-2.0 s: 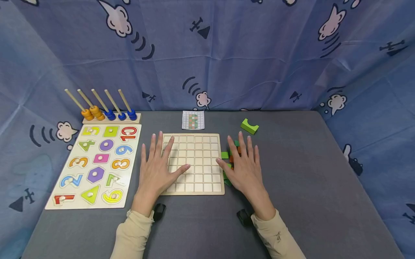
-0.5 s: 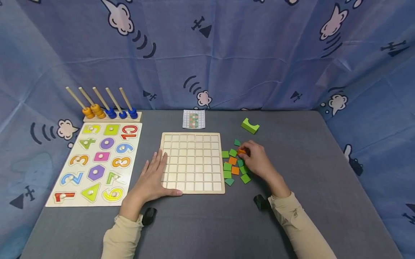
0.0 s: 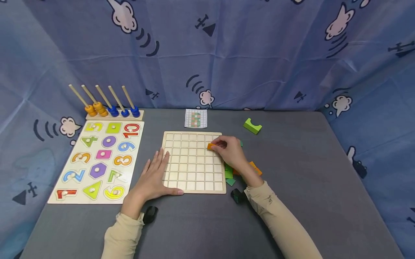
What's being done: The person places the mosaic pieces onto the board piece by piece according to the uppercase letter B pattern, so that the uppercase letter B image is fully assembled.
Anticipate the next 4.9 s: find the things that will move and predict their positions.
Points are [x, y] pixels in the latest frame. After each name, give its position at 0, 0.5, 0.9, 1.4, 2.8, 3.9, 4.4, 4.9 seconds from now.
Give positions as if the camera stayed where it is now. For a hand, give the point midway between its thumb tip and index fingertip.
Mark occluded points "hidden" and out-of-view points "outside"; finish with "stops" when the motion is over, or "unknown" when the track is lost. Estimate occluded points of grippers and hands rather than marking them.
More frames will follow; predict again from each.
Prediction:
orange square tile: [211, 147] [189, 143] [185, 143] stops
light green square tile: [235, 152] [235, 152] [235, 152] [235, 152] [235, 154] [194, 143] stops
right hand: [219, 146] [197, 142] [193, 141] [199, 144] [236, 154] [203, 142] [200, 142] [211, 146]

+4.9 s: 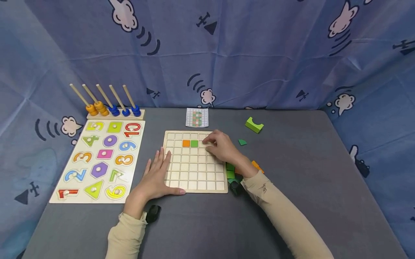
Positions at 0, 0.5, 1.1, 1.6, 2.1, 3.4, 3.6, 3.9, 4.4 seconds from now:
teal quarter-circle tile: [243, 142] [241, 142] [240, 144] [224, 138] [204, 143] stops
light green square tile: [229, 150] [229, 150] [229, 150] [229, 150] [229, 150] [229, 150] [229, 150] [230, 149] [225, 140]
right hand: [212, 145] [239, 143] [243, 144] [230, 138] [211, 141] [233, 155] [236, 152] [235, 150] [231, 137]

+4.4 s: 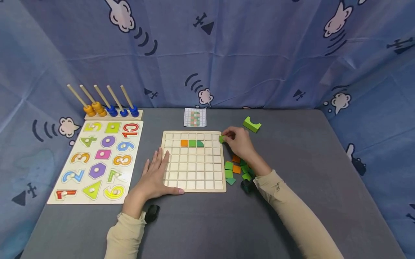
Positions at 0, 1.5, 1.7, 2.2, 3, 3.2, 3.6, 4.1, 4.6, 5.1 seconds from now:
light green square tile: [222, 139] [184, 150] stops
orange square tile: [236, 159] [236, 159] [236, 159] [236, 159] [236, 158] [236, 159] [237, 161] [239, 159] [221, 146] [209, 150]
right hand: [229, 137] [192, 149] [192, 149] [206, 152] [237, 159] [239, 160] [240, 161] [239, 159] [226, 147] [213, 149]

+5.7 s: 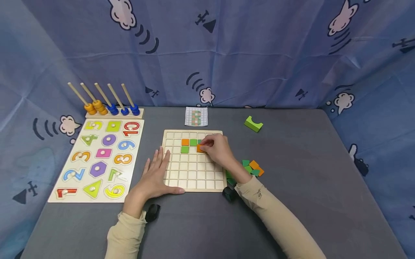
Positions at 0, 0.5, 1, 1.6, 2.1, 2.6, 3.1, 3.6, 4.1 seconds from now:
orange square tile: hidden hidden hidden [237, 168] [235, 168] [231, 170] [231, 170] [235, 166] [217, 154]
right hand: [207, 146] [209, 149] [221, 159] [237, 167] [236, 167] [236, 165] [236, 164] [238, 164] [222, 153]

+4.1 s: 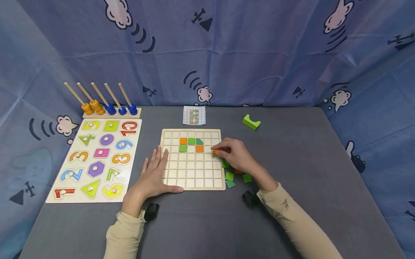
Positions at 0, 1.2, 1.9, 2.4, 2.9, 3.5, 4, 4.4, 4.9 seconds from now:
orange square tile: [215, 153] [182, 156] stops
light green square tile: [225, 164] [225, 164] [225, 164] [225, 162] [201, 155] [191, 156] stops
right hand: [220, 151] [192, 160] [227, 162] [230, 163] [208, 152] [198, 154] [202, 153] [218, 154] [235, 171]

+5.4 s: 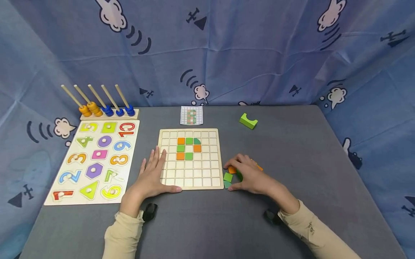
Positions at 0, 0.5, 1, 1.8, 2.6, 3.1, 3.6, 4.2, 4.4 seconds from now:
teal quarter-circle tile: [227, 184] [227, 180] [224, 173] [200, 157] [196, 155] stops
orange square tile: [252, 163] [252, 163] [252, 163] [252, 163] [252, 163] [252, 163] [252, 163] [243, 165] [242, 165]
orange square tile: [258, 169] [258, 169] [258, 169] [258, 169] [258, 169] [258, 170] [258, 171] [246, 171] [245, 171]
teal quarter-circle tile: [244, 160] [244, 160] [244, 160] [244, 160] [244, 160] [244, 160] [244, 160] [235, 160] [233, 159]
right hand: [233, 179] [235, 182] [230, 173] [207, 155] [211, 158] [240, 158] [258, 163] [246, 169] [242, 171]

